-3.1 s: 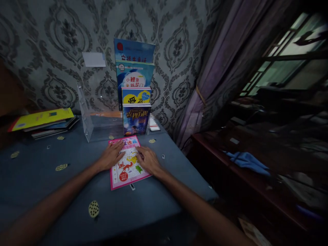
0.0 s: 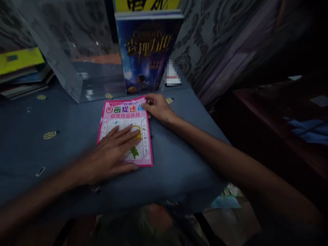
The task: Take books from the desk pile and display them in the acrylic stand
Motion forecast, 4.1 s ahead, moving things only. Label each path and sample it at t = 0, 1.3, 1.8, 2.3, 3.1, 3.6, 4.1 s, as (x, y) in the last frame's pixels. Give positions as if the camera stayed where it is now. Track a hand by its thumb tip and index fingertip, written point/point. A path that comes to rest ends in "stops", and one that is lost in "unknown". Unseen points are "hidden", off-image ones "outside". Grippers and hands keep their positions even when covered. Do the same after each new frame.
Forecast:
pink picture puzzle book: (126, 131) (125, 132) (125, 135) (126, 136) (125, 138) (123, 136) (124, 135)
left hand: (137, 162)/(143, 139) (139, 162)/(142, 157) (116, 111)/(118, 105) (113, 107)/(114, 102) (126, 118)/(128, 107) (105, 111)/(99, 97) (107, 113)/(105, 102)
right hand: (141, 105)/(138, 103) (140, 128)/(138, 119) (140, 130)/(137, 118) (132, 117)/(137, 103) (130, 130)/(133, 113) (131, 130)/(134, 113) (135, 127)/(140, 106)

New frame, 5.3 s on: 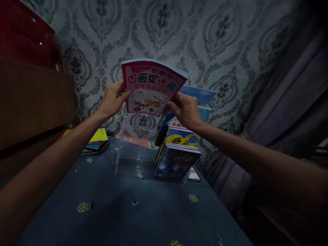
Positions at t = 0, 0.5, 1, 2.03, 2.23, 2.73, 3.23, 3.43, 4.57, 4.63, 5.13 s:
pink picture puzzle book: (150, 89) (145, 97) (147, 105) (148, 104) (148, 103) (149, 103) (148, 104) (148, 104) (150, 119) stops
yellow math workbook: (92, 135) (92, 135) (92, 135) (92, 135) (92, 135) (92, 135) (92, 135) (92, 135) (83, 140) (82, 142) (78, 180)
left hand: (134, 91)/(136, 87) (131, 98)/(133, 90) (136, 103)/(140, 98) (135, 103)/(138, 103) (136, 103)/(138, 103) (136, 103)/(138, 103) (138, 104)/(140, 104) (139, 105)/(140, 104) (93, 146)/(94, 142) (91, 147)/(94, 143) (56, 208)/(72, 195)

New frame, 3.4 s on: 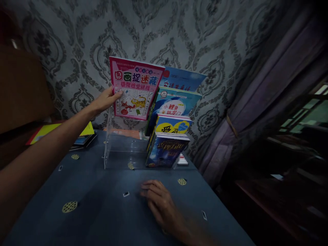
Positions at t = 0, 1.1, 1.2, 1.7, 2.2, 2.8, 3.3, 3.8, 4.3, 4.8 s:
pink picture puzzle book: (134, 90) (138, 109) stops
yellow math workbook: (57, 133) (61, 137) (60, 139) (56, 183) (61, 195) outside outside (168, 244) (172, 245) (172, 245)
left hand: (123, 92)/(126, 91) (77, 141)/(79, 137) (74, 144)/(78, 138) (35, 215)/(56, 197) (52, 180)/(54, 167) (92, 217)/(99, 192) (141, 200)/(140, 181) (138, 198)/(138, 182) (139, 198)/(136, 184) (139, 198)/(138, 186)
right hand: (148, 198)/(138, 199) (148, 198)/(141, 200) (148, 198)/(142, 200) (147, 199)/(141, 200) (148, 200)/(140, 202) (149, 200)/(141, 197) (146, 204)/(136, 197) (153, 197)/(150, 181) (159, 194)/(154, 179) (161, 191)/(154, 180)

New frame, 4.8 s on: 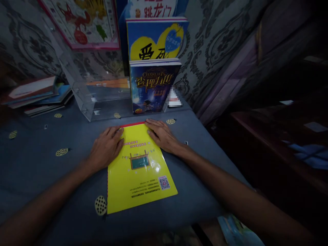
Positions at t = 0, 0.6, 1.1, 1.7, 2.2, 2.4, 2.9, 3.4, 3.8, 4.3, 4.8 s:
yellow math workbook: (139, 165) (139, 166) (139, 165) (139, 165) (140, 166) (140, 165) (140, 165) (137, 164) (138, 161) (136, 148) (137, 151)
left hand: (123, 138)/(124, 130) (121, 138)/(124, 130) (120, 138)/(124, 130) (131, 140)/(135, 130) (147, 135)/(151, 125) (136, 138)/(141, 128) (116, 143)/(119, 134) (152, 155)/(157, 141) (163, 207)/(168, 170) (158, 179)/(163, 155) (145, 127)/(148, 121)
right hand: (148, 131)/(142, 124) (148, 131)/(143, 124) (148, 131)/(143, 124) (155, 127)/(147, 118) (152, 128)/(145, 119) (151, 130)/(144, 123) (152, 129)/(144, 124) (155, 127)/(145, 122) (154, 126)/(145, 121) (155, 126)/(145, 121) (156, 125)/(147, 118)

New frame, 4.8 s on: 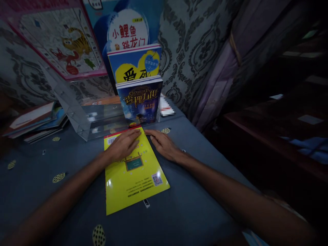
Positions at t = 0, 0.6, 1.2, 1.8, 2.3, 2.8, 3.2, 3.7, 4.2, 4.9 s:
yellow math workbook: (134, 167) (132, 164) (133, 164) (133, 162) (133, 163) (133, 165) (134, 162) (132, 164) (133, 163) (136, 180)
left hand: (139, 141)/(143, 134) (142, 148)/(148, 144) (155, 201)/(173, 194) (108, 145)/(112, 140) (105, 173)/(112, 165) (111, 223)/(129, 211) (167, 200)/(176, 194) (165, 195)/(174, 191) (161, 199)/(173, 193) (139, 182)/(144, 166)
right hand: (150, 137)/(141, 131) (151, 134)/(143, 125) (150, 134)/(142, 127) (148, 137)/(141, 131) (148, 137)/(141, 131) (147, 137)/(141, 133) (147, 137)/(142, 133) (124, 157)/(118, 152) (136, 141)/(130, 134) (145, 156)/(138, 146)

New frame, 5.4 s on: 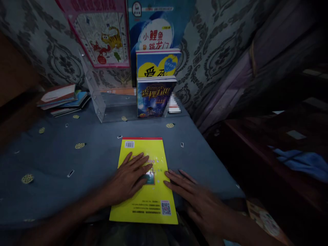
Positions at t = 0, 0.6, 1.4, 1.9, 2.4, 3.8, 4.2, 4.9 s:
yellow math workbook: (143, 178) (143, 186) (147, 130) (140, 135) (140, 146) stops
left hand: (145, 179)/(153, 166) (138, 190)/(150, 180) (119, 118)/(122, 122) (121, 129)/(117, 123) (124, 137)/(123, 129) (144, 129)/(150, 124) (146, 127)/(154, 122) (145, 128)/(154, 124)
right hand: (186, 203)/(164, 183) (172, 201)/(157, 191) (164, 133)/(163, 132) (154, 131)/(159, 134) (151, 138)/(154, 136) (151, 132)/(146, 131) (152, 132)/(147, 129) (159, 128)/(153, 122)

